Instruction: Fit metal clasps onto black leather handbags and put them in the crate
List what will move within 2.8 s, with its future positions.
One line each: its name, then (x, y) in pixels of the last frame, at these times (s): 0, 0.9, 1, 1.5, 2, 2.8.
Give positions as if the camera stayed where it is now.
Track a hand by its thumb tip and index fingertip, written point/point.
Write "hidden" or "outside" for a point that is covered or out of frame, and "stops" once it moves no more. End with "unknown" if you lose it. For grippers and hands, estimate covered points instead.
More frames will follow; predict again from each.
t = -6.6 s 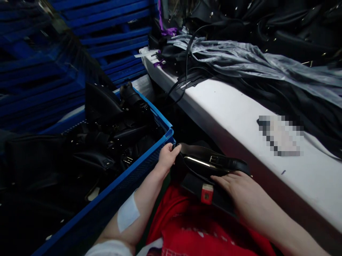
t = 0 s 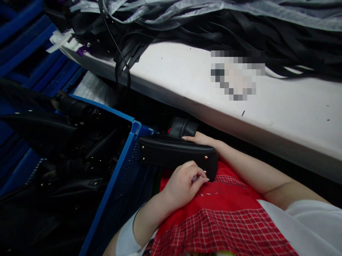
black leather handbag: (178, 152) (180, 147) (182, 151) (179, 157) (178, 158) (185, 159)
left hand: (206, 178)/(204, 181) (92, 170)/(90, 181) (97, 170)/(95, 177) (117, 155)/(128, 161) (152, 148)/(136, 160) (170, 186)/(168, 189)
right hand: (183, 139)/(182, 135) (190, 155)/(178, 157) (191, 158)/(180, 159) (187, 166)/(181, 164) (187, 167)/(180, 165) (195, 167)/(191, 169)

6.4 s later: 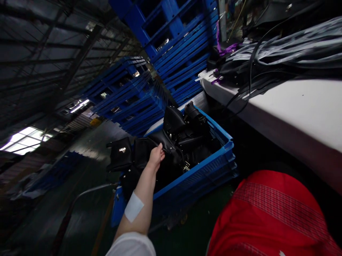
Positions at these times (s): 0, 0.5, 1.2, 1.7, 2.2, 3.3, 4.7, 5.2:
black leather handbag: (167, 148) (290, 190) (280, 207) (282, 205) (284, 200) (308, 191) (295, 186) (293, 180)
left hand: (162, 142)/(162, 153) (285, 230)/(285, 224) (273, 249)/(265, 250) outside outside (227, 186)/(220, 192) (257, 163)/(263, 158) (299, 248)/(302, 248)

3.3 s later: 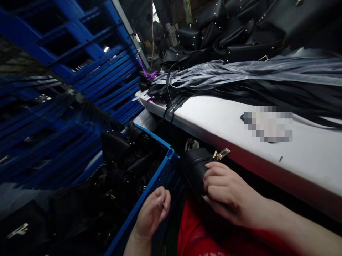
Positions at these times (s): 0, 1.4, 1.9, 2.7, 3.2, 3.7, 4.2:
black leather handbag: (199, 171) (204, 168) (202, 164) (195, 161) (197, 170) (202, 168) (200, 166)
left hand: (165, 195)/(163, 204) (184, 161)/(187, 156) (219, 208)/(221, 206) (174, 156)/(177, 157) (194, 154)/(201, 154) (199, 150)/(203, 154) (207, 146)/(204, 159)
right hand: (207, 197)/(217, 206) (213, 168)/(211, 164) (210, 153)/(210, 153) (210, 158)/(201, 148) (201, 158)/(201, 162) (203, 162)/(207, 149) (212, 157)/(208, 154)

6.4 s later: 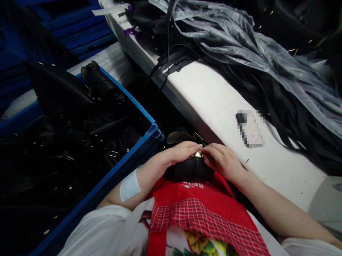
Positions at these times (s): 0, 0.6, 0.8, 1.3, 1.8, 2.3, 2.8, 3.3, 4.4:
black leather handbag: (188, 164) (194, 162) (195, 161) (195, 161) (190, 159) (193, 161) (193, 159) (191, 160) (189, 161)
left hand: (207, 146)/(197, 156) (203, 157)/(198, 155) (201, 153)/(196, 151) (199, 150)/(195, 150) (192, 146)/(191, 151) (190, 142)/(190, 146) (187, 145)/(190, 146) (206, 142)/(192, 151) (201, 140)/(191, 153)
right hand: (203, 156)/(199, 153) (205, 154)/(201, 153) (204, 156)/(201, 154) (204, 154)/(201, 153) (200, 148)/(196, 152) (200, 147)/(197, 157) (204, 150)/(196, 157) (202, 153)/(202, 156) (202, 158)/(201, 156)

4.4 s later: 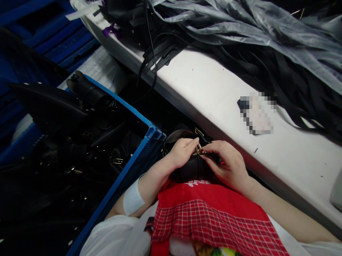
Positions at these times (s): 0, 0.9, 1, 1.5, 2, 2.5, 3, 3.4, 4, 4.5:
right hand: (205, 157)/(203, 155) (203, 158)/(202, 155) (203, 158)/(202, 156) (205, 158)/(205, 155) (202, 158)/(199, 158) (214, 161)/(213, 159) (203, 159)/(198, 154) (202, 157)/(200, 159) (202, 158)/(203, 154) (204, 159)/(202, 159)

